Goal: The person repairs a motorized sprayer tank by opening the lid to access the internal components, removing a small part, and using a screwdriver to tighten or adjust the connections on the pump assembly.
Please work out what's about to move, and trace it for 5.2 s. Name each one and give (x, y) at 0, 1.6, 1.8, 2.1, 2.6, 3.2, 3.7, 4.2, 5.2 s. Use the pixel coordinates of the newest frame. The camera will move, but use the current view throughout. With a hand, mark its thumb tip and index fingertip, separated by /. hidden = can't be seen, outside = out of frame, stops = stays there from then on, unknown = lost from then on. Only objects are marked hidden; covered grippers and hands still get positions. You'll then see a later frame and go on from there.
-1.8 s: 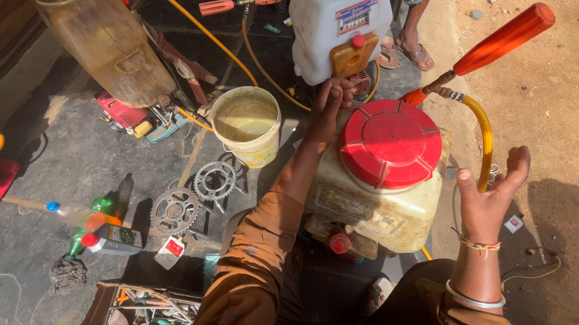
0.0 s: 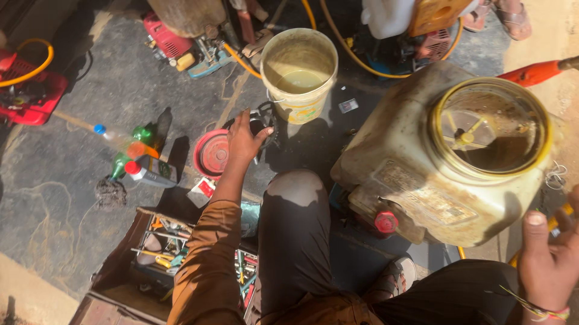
beige strainer basket: (486, 129) (223, 136) (228, 146) stops
cream motorized sprayer with blue base: (443, 162) (443, 162) (443, 162) (450, 181) (445, 202) (455, 247) (444, 263) (460, 211) (476, 160)
spray lance with orange handle and yellow hose: (547, 70) (547, 70) (547, 70) (547, 70) outside outside outside outside hidden
left hand: (274, 132)/(255, 108) (238, 148)/(238, 133) (270, 136)/(254, 115) (464, 175)/(471, 138) (463, 242)/(444, 224) (453, 316)/(438, 299) outside (452, 279)/(451, 259) (447, 141)/(445, 95)

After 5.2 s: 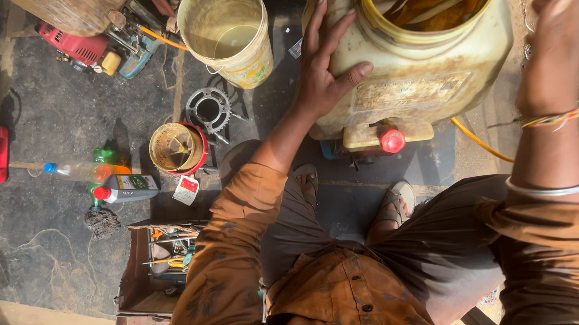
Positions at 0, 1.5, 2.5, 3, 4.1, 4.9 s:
cream motorized sprayer with blue base: (407, 68) (389, 62) (374, 69) (371, 67) (375, 46) (347, 40)
left hand: (366, 63)/(343, 14) (349, 145)/(333, 130) (329, 148)/(315, 138) outside outside outside

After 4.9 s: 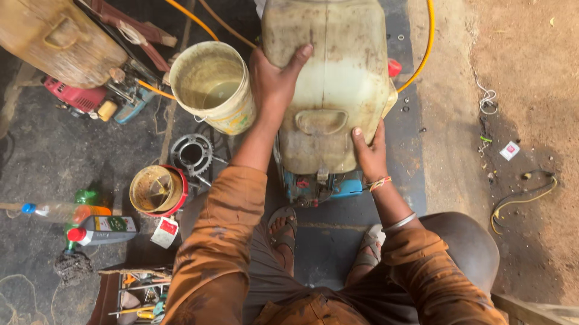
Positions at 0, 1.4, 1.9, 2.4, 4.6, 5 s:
cream motorized sprayer with blue base: (326, 90) hidden (332, 67) (331, 67) (338, 55) (338, 55)
long screwdriver with yellow shaft and green handle: hidden hidden hidden hidden (132, 294) (128, 196)
right hand: (356, 126)/(373, 108) (376, 107)/(381, 99) (350, 141)/(354, 136) (339, 146)/(342, 140) unknown

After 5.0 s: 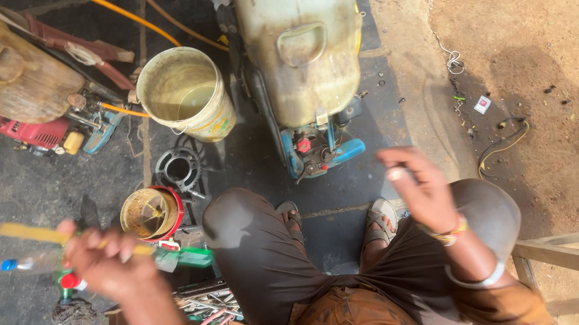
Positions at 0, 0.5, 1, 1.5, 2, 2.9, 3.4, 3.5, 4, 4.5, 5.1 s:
cream motorized sprayer with blue base: (303, 59) (303, 59) (303, 59) (303, 59) (303, 59) (287, 46) (282, 44) (283, 44) (286, 51) (291, 50) (291, 45)
long screwdriver with yellow shaft and green handle: (104, 244) (388, 148) (383, 153) (381, 156) (398, 138) (396, 154) (393, 159) (393, 155) (395, 145) (397, 153) (398, 142)
left hand: (77, 245)/(78, 236) (378, 136)/(385, 134) (376, 148)/(376, 146) (371, 146)/(370, 144) (335, 131)/(336, 140) (338, 131)/(340, 144) (331, 129)/(335, 143) (331, 129)/(335, 142) (332, 130)/(331, 137) (337, 131)/(333, 137) (340, 131)/(338, 141)
right hand: (392, 174)/(386, 157) (411, 177)/(409, 160) (409, 184)/(405, 166) (402, 181)/(400, 165) (415, 153)/(407, 142) (410, 166)/(406, 156) (405, 167)/(397, 166) (404, 165)/(397, 160) (411, 167)/(408, 151) (412, 160)/(409, 164) (416, 158)/(416, 147)

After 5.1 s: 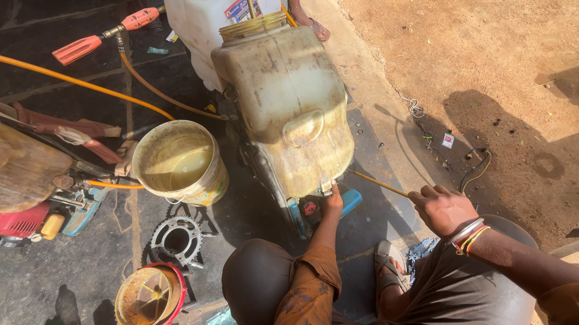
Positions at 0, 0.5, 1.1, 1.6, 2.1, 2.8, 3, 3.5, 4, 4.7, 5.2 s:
cream motorized sprayer with blue base: (289, 113) (289, 113) (291, 116) (286, 120) (283, 124) (289, 124) (288, 125) (286, 127) (281, 121) (276, 117) (269, 114)
long screwdriver with yellow shaft and green handle: (398, 192) (398, 195) (396, 207) (385, 216) (388, 215) (394, 205) (395, 207) (375, 240) (350, 263) stops
dark square air filter cover: hidden hidden hidden hidden hidden hidden hidden hidden (348, 170) (369, 198) (374, 209)
left hand: (334, 182)/(332, 192) (335, 182)/(330, 188) (335, 185)/(329, 188) (331, 186)/(332, 194) (330, 187)/(323, 197) (332, 188)/(330, 197) (333, 188)/(332, 196) (330, 189)/(327, 195) (327, 190)/(321, 198) (325, 188)/(327, 199) (324, 189)/(327, 196)
right hand: (418, 207)/(415, 196) (414, 208)/(413, 200) (398, 218)/(400, 218) (382, 203)/(377, 214) (369, 202)/(376, 209) (367, 196)/(376, 199) (367, 189)/(372, 199) (362, 221)/(361, 225) (335, 188)/(359, 162) (357, 205)/(385, 192) (346, 259)/(358, 265)

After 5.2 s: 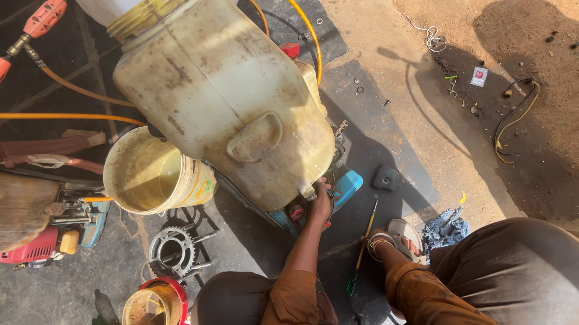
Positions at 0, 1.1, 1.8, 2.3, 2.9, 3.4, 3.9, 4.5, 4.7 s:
cream motorized sprayer with blue base: (231, 108) (237, 99) (241, 99) (243, 97) (248, 99) (244, 101) (254, 99) (260, 101) (261, 101)
long screwdriver with yellow shaft and green handle: (365, 244) (355, 150) (510, 179) outside (371, 239) (373, 235) (377, 220) (383, 218) (383, 215)
left hand: (318, 178)/(326, 180) (319, 174)/(325, 176) (320, 169)/(331, 183) (326, 166)/(334, 174) (354, 176)/(330, 175) (352, 174)/(326, 175) (347, 169)/(333, 174) (347, 168)/(333, 168) (346, 167)/(330, 171)
right hand: (360, 235)/(374, 238) (340, 149)/(345, 146) (454, 193)/(481, 166) (567, 232)/(573, 210) (381, 252)/(382, 224) (387, 245)/(384, 221) (397, 217)/(395, 202) (400, 206)/(395, 201) (407, 216)/(401, 195)

